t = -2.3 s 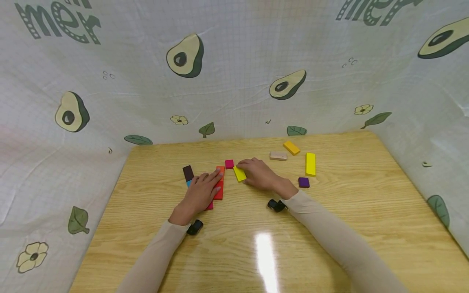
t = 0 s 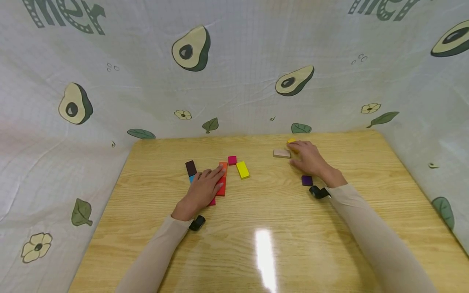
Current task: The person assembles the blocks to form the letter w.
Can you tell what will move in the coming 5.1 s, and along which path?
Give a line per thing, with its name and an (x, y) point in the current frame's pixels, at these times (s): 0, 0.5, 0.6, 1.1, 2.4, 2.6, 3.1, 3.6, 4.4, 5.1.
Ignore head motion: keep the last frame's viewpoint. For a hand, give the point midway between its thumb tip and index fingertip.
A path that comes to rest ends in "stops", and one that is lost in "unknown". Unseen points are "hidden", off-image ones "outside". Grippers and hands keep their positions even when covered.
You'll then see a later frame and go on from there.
beige wooden block: (281, 153) (280, 156) (280, 156) (278, 158) (256, 186) (254, 188) (251, 189) stops
right hand: (291, 153) (286, 159) (284, 158) (280, 158) (257, 187) (255, 190) (252, 191) (250, 189) (248, 188) (253, 187)

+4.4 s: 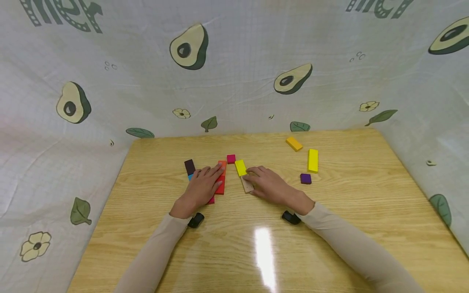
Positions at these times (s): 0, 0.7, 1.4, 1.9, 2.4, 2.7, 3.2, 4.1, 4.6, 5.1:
small purple block: (306, 178) (306, 178) (306, 179) (306, 179) (302, 181) (286, 186) (267, 192) (260, 195) stops
left hand: (223, 177) (231, 179) (249, 177) stops
right hand: (247, 186) (252, 186) (288, 181) (303, 182) (301, 183) (285, 188) (266, 195) (264, 193) (300, 169) (315, 163)

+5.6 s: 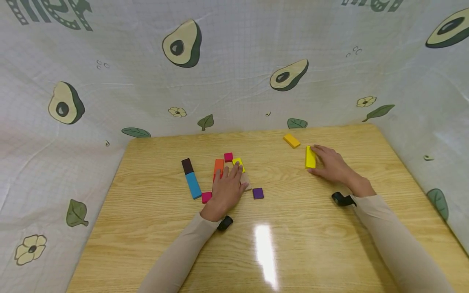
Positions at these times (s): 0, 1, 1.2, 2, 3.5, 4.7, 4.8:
long yellow block: (311, 157) (282, 172) (275, 174) (268, 176) stops
right hand: (314, 159) (283, 175) (276, 178) (269, 180) (292, 145) stops

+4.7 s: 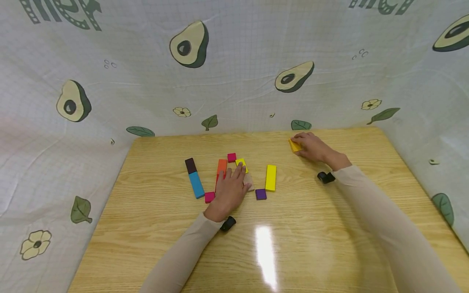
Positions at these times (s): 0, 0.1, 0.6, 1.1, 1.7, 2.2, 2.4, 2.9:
yellow-orange block: (295, 145) (295, 146) (285, 151) (275, 156) stops
right hand: (297, 146) (296, 146) (286, 152) (275, 157) stops

